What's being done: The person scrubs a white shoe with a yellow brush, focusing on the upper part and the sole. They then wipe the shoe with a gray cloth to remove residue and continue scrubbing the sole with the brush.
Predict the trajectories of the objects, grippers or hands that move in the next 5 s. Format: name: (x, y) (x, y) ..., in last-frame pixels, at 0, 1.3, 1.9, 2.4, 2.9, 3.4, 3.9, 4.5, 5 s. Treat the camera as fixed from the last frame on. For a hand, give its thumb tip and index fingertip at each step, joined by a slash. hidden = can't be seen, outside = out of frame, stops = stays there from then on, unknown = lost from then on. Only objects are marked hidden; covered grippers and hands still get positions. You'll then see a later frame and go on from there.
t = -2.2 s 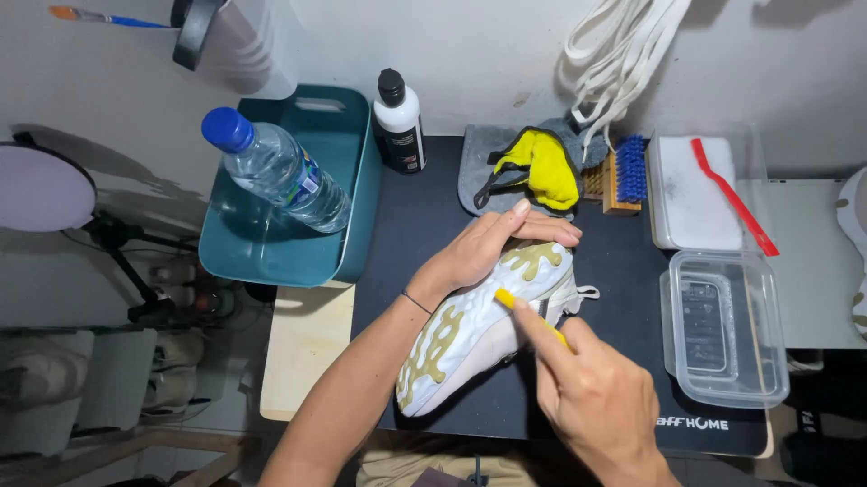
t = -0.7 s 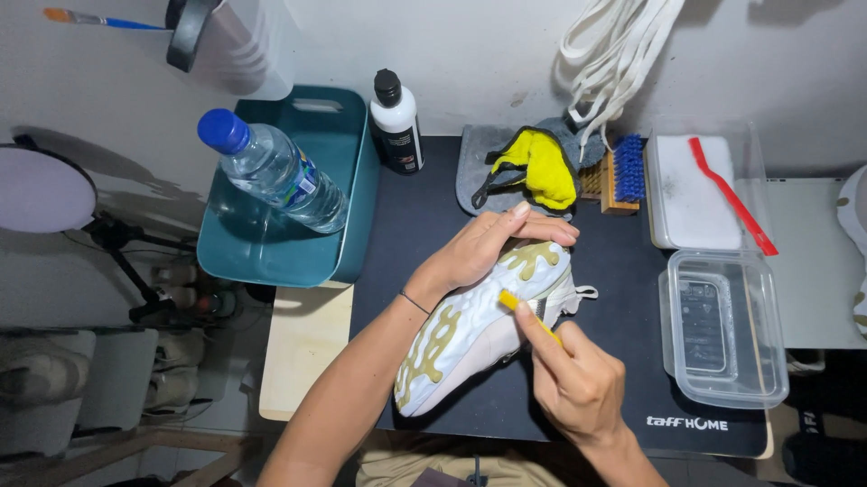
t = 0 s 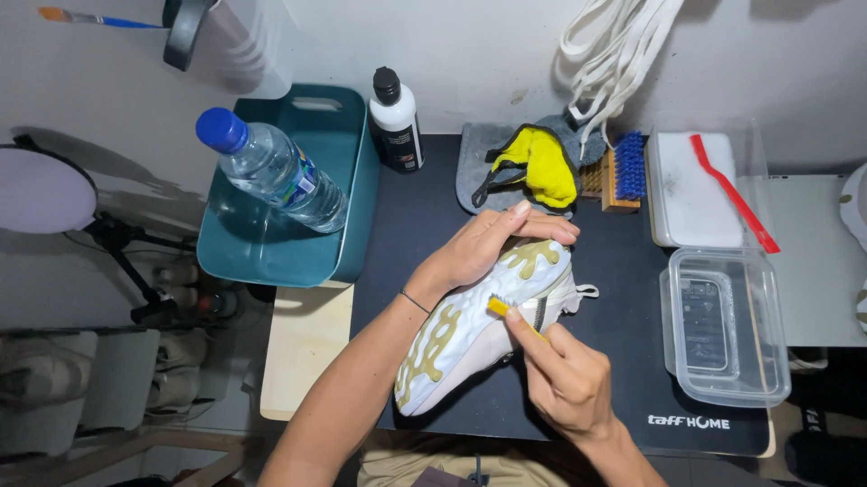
small yellow brush: (523, 325) (503, 331) (480, 358) (476, 360) (502, 330) (530, 316) (540, 310) (507, 326) (511, 316)
left hand: (528, 205)/(571, 243) (530, 210)/(570, 241) (528, 212)/(568, 242) (531, 212)/(568, 242) (531, 212)/(568, 241) (533, 213)/(571, 242) (534, 214)/(570, 242) (535, 219)/(569, 243) (548, 247)/(569, 239)
right hand: (539, 337)/(515, 315) (509, 349)/(500, 316) (493, 381)/(475, 347) (494, 382)/(472, 349) (525, 352)/(496, 323) (548, 335)/(527, 311) (557, 325)/(539, 302) (527, 344)/(503, 320) (536, 340)/(505, 310)

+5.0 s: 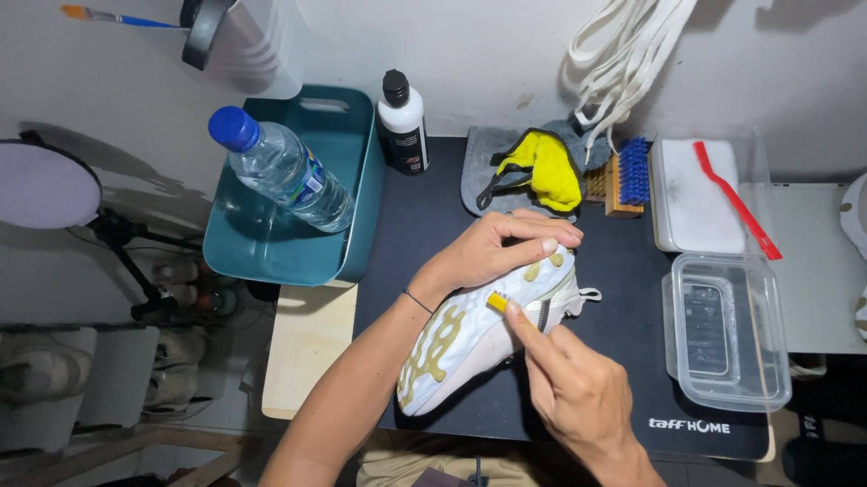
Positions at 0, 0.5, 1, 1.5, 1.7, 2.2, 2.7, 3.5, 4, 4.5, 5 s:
small yellow brush: (516, 318) (514, 314) (489, 347) (494, 348) (478, 367) (482, 365) (491, 344) (505, 325) (505, 333) (521, 320) (562, 312)
right hand: (540, 342)/(511, 312) (540, 335)/(510, 310) (512, 369)/(488, 337) (518, 367)/(492, 337) (496, 386)/(474, 355) (500, 381)/(475, 351) (509, 362)/(486, 332) (519, 343)/(502, 313) (522, 352)/(501, 321) (538, 339)/(518, 310) (567, 323)/(556, 301)

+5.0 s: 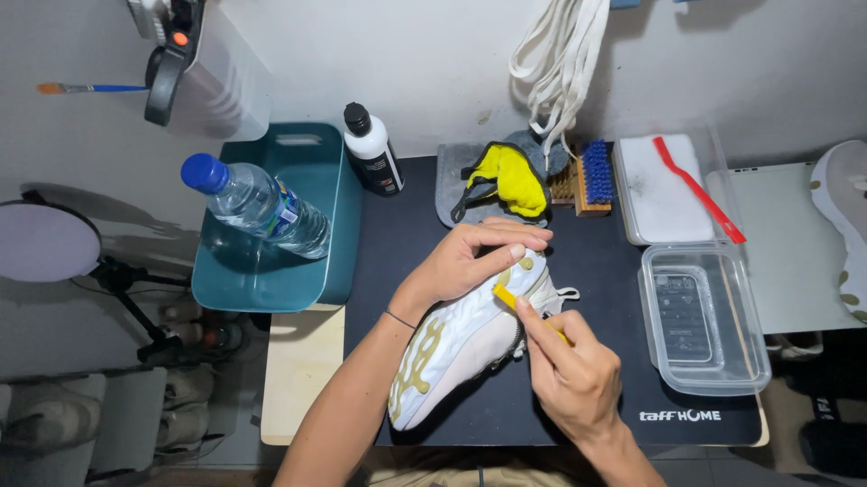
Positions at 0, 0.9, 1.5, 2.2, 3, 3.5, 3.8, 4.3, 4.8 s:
small yellow brush: (530, 314) (525, 323) (519, 325) (533, 309) (503, 330) (505, 330) (526, 316) (520, 313) (512, 310)
right hand: (537, 324)/(521, 304) (536, 330)/(517, 310) (533, 331)/(510, 312) (544, 317)/(529, 300) (519, 340)/(498, 322) (522, 337)/(500, 321) (539, 325)/(524, 308) (535, 321)/(513, 300) (522, 328)/(505, 297)

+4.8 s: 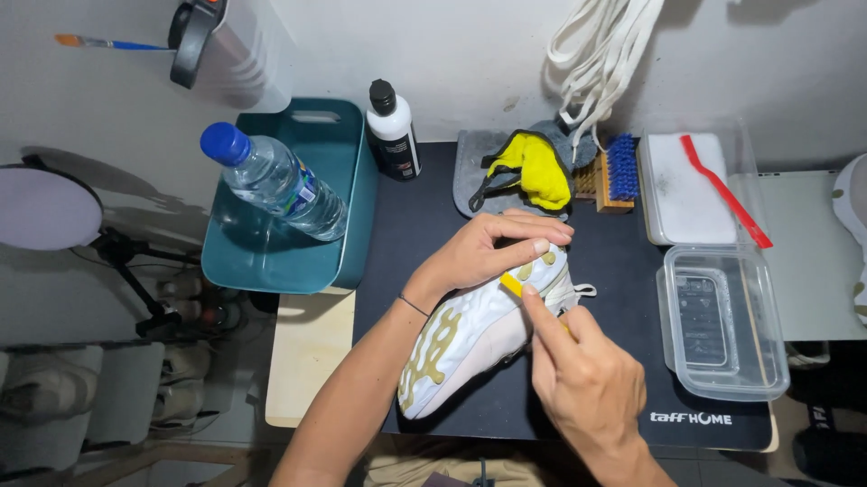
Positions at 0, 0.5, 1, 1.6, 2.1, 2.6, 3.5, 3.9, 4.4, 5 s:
small yellow brush: (536, 304) (499, 341) (486, 358) (498, 336) (501, 328) (493, 340) (498, 328) (499, 320) (505, 314) (540, 308)
left hand: (546, 249)/(565, 243) (547, 248)/(566, 242) (546, 247)/(566, 241) (546, 247)/(566, 241) (547, 246)/(566, 240) (548, 247)/(567, 241) (548, 247)/(567, 241) (547, 249)/(566, 242) (548, 249)/(567, 244) (529, 224)/(565, 243)
right hand: (545, 323)/(530, 290) (516, 358)/(491, 332) (505, 370)/(479, 347) (508, 346)/(491, 323) (510, 341)/(494, 316) (507, 354)/(487, 330) (517, 343)/(492, 317) (516, 343)/(484, 322) (525, 331)/(498, 305) (551, 324)/(529, 293)

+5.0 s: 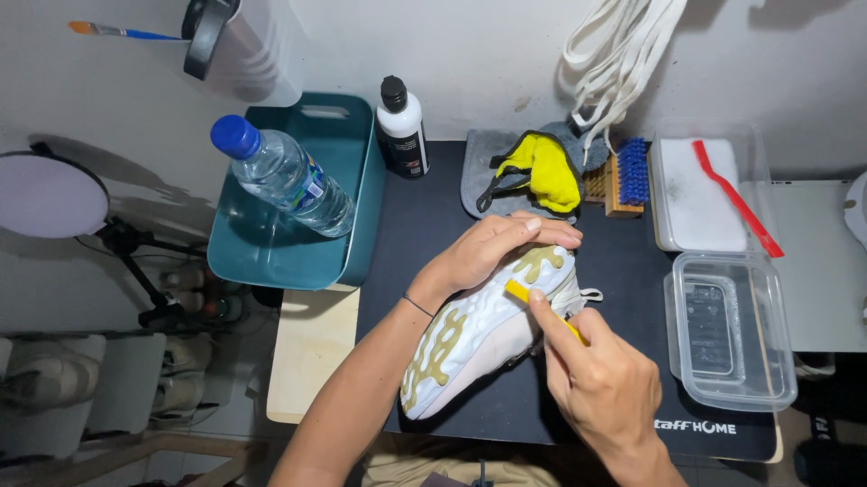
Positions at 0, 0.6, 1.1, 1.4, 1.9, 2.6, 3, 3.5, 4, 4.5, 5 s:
white sneaker with olive tread: (484, 327) (483, 330) (490, 325) (494, 328) (498, 317) (502, 313) stops
small yellow brush: (546, 311) (544, 312) (560, 305) (563, 299) (566, 296) (510, 337) (510, 335) (508, 345) stops
left hand: (538, 227)/(574, 247) (510, 210)/(574, 240) (490, 396)/(462, 289) (480, 384)/(443, 324) (454, 373)/(452, 316) (461, 375)/(455, 315) (457, 375)/(453, 311) (458, 368)/(454, 313) (454, 372)/(455, 311) (458, 374)/(455, 311) (461, 373)/(457, 312)
right hand: (557, 327)/(536, 296) (554, 325)/(537, 302) (562, 320)/(549, 291) (573, 311)/(556, 284) (572, 306)/(559, 281) (520, 346)/(506, 326) (513, 349)/(503, 325) (519, 357)/(501, 336) (513, 356)/(498, 336) stops

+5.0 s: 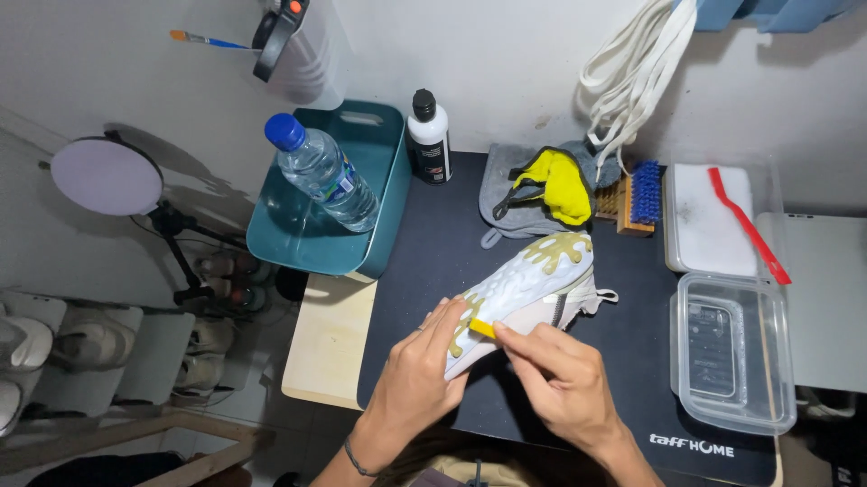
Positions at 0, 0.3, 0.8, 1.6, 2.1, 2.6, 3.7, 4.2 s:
small yellow brush: (504, 338) (514, 338) (510, 338) (530, 318) (530, 312) (549, 306) (565, 293) (554, 302)
right hand: (509, 349)/(495, 328) (518, 346)/(505, 328) (513, 346)/(502, 326) (535, 329)/(525, 308) (541, 326)/(528, 303) (559, 318)/(547, 294) (578, 306)/(566, 283) (564, 313)/(553, 293)

